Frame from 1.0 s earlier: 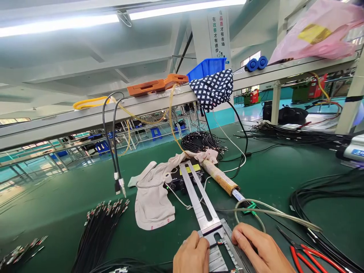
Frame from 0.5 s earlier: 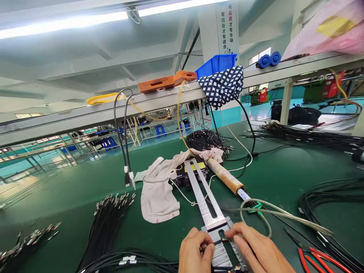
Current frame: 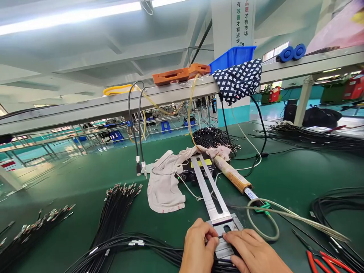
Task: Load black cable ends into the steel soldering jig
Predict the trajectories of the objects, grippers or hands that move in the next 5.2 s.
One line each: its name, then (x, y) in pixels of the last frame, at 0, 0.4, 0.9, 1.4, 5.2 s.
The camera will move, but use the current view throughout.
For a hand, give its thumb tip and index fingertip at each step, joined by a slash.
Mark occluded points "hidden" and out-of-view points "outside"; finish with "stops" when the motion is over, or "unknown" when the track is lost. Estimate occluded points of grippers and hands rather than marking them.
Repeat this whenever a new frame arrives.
black cable with metal connector: hidden hidden hidden (217, 234) (214, 243)
left hand: (213, 241)/(219, 242) (211, 249)/(220, 244) outside unknown
right hand: (234, 249)/(223, 242) (232, 246)/(222, 243) (238, 233)/(226, 232) (244, 214)/(237, 221) (240, 252)/(229, 250)

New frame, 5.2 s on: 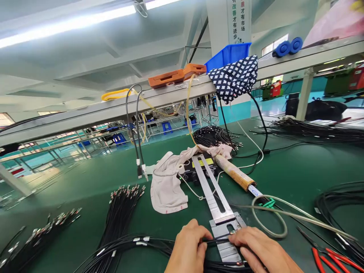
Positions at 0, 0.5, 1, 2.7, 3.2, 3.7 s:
black cable with metal connector: (217, 242) (226, 248) (217, 245) (223, 242) stops
left hand: (198, 249)/(212, 244) (218, 255)/(219, 255) outside/(213, 271) unknown

